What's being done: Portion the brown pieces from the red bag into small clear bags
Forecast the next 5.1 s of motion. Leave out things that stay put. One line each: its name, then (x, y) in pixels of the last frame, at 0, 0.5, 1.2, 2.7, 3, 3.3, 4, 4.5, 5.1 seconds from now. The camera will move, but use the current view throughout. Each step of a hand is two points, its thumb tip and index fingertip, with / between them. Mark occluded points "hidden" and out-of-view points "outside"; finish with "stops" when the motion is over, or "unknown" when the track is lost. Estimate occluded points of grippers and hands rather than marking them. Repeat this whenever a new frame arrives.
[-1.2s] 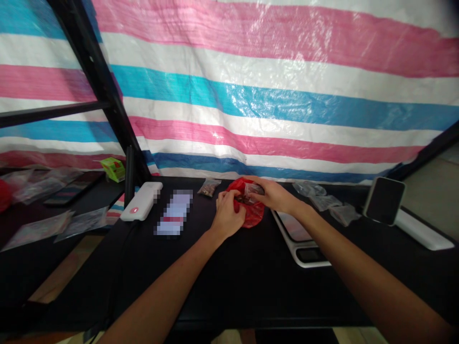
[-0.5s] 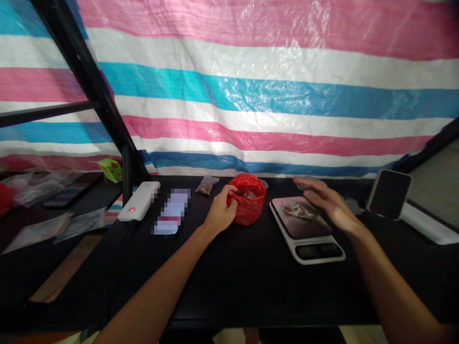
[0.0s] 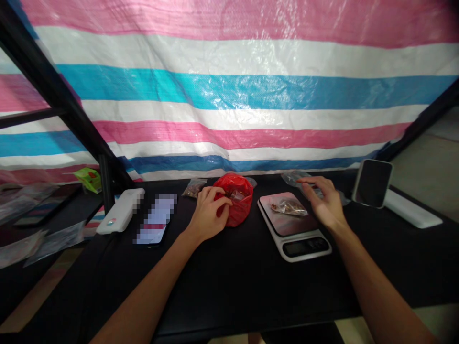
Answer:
small clear bag of brown pieces: (288, 206) (288, 206) (280, 198) (274, 192) (283, 207) (283, 207) (283, 207) (273, 196) (240, 188)
left hand: (225, 205)/(231, 207) (228, 202)/(231, 203) (224, 200)/(229, 200) (223, 204)/(229, 209) (220, 201)/(227, 208) (213, 194)/(221, 196) (206, 190)/(212, 188) stops
right hand: (303, 184)/(298, 182) (303, 184)/(297, 184) (276, 203)/(271, 194) (270, 197)/(261, 187) (288, 202)/(273, 191) (309, 193)/(296, 184) (304, 205)/(283, 188) (270, 197)/(261, 189) (243, 190)/(232, 184)

